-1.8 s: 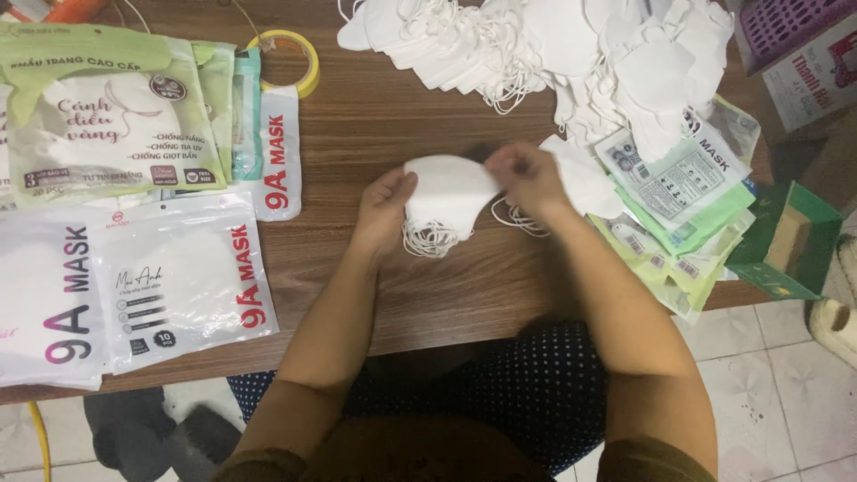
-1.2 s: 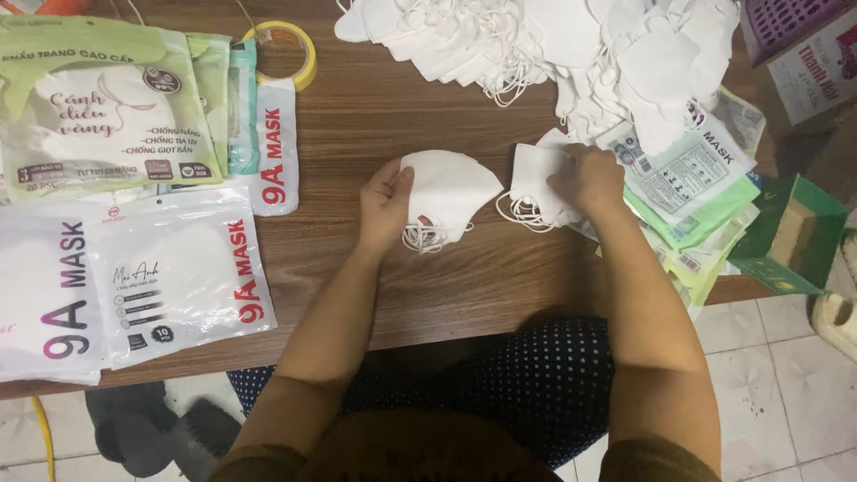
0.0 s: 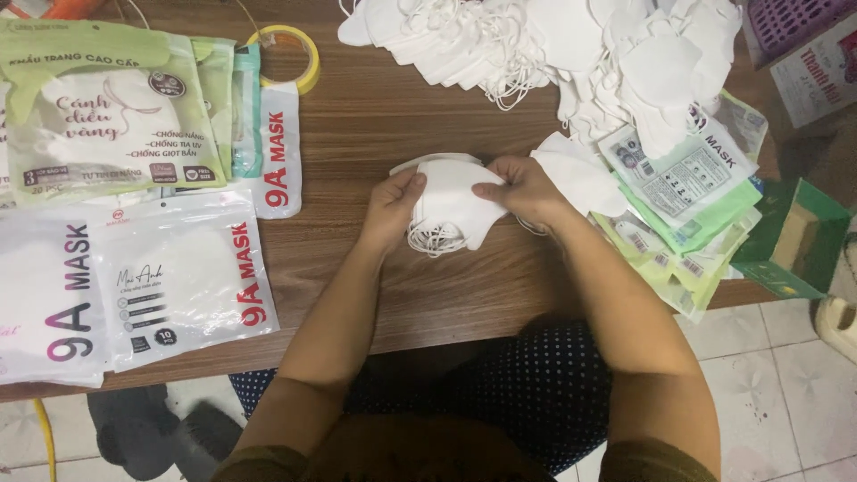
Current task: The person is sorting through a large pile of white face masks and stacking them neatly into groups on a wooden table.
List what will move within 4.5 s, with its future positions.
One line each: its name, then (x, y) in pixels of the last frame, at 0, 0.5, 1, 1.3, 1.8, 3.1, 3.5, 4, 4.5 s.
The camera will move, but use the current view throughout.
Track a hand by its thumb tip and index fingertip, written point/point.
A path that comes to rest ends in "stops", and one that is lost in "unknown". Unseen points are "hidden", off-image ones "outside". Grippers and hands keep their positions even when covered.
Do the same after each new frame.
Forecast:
stack of white face masks: (439, 198) (450, 196) (440, 187) (441, 190) (438, 200) (414, 173) (434, 185) (446, 191) (435, 199)
white folded face mask: (578, 175) (578, 175) (578, 175) (561, 185) (501, 218) hidden hidden hidden hidden
white folded face mask: hidden hidden hidden hidden hidden hidden (559, 177) (556, 180) (480, 200)
left hand: (424, 174)/(433, 166) (424, 177)/(426, 163) (408, 169)/(410, 156) (411, 172)/(416, 161) (424, 177)/(429, 168) (393, 163)/(398, 148) (405, 172)/(411, 159) (409, 172)/(417, 161) (419, 175)/(426, 165)
right hand: (474, 187)/(480, 183) (491, 166)/(492, 162) (558, 188)/(577, 154) (571, 172)/(575, 155) (502, 181)/(508, 169) (525, 149)/(522, 141) (566, 190)/(576, 161) (572, 166)/(575, 151) (491, 184)/(496, 174)

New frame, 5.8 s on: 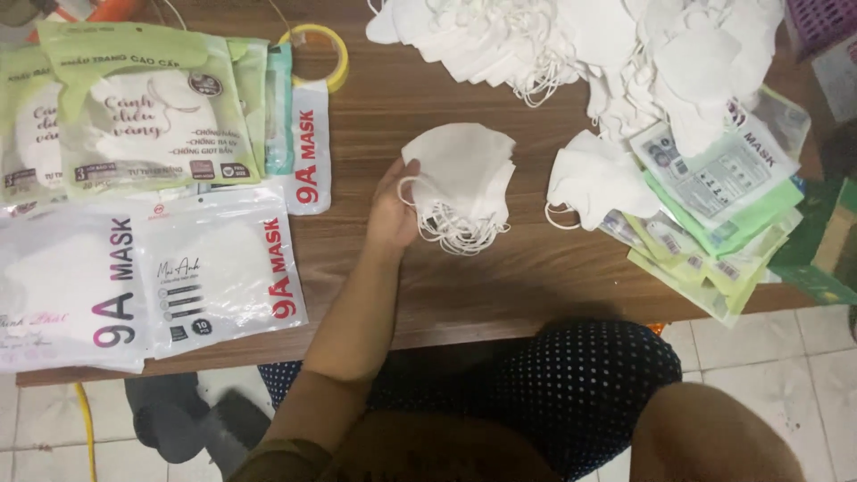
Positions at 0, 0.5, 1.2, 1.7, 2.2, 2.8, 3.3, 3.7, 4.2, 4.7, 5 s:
stack of white face masks: (457, 171) (403, 168) (417, 166) (461, 197) (462, 199) (462, 191) (454, 191) (463, 203) (468, 203) (468, 200) (466, 193)
small stack of white face masks: (471, 214) (471, 214) (476, 214) (585, 176) stops
white folded face mask: hidden hidden hidden (575, 175) (575, 175) (571, 176) (537, 182) (479, 204) (478, 204) (473, 199) hidden
left hand: (418, 161)/(424, 149) (393, 155)/(404, 138) (400, 156)/(410, 137) (434, 175)/(436, 163) (436, 174)/(439, 164) (436, 169)/(442, 161) (438, 169)/(444, 162) (441, 171)/(454, 166) (461, 185)/(460, 167) (454, 183)/(452, 167) (455, 176)/(445, 145)

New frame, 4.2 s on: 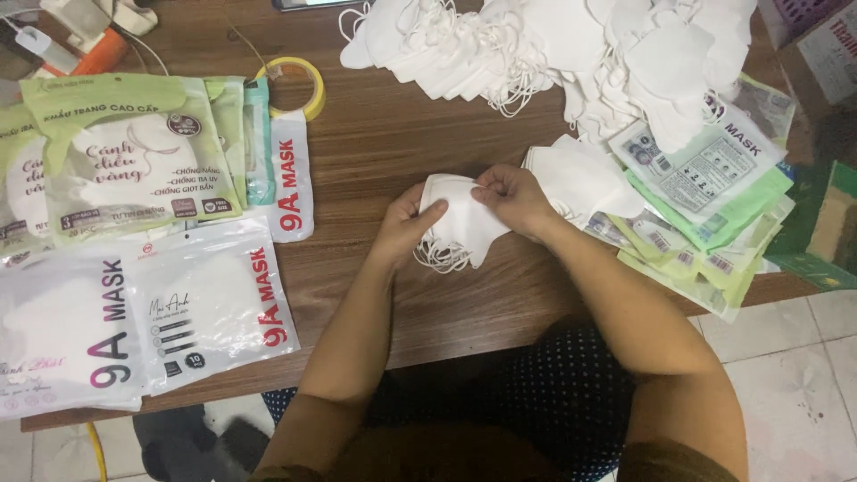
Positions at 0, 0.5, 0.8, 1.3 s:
stack of white face masks: (457, 218) (457, 215) (454, 209) (446, 197)
left hand: (448, 201)/(447, 183) (441, 199)/(438, 184) (440, 193)/(428, 164) (433, 198)/(437, 186)
right hand: (475, 191)/(477, 188) (473, 192)/(484, 179) (468, 194)/(475, 185) (574, 175)/(581, 144)

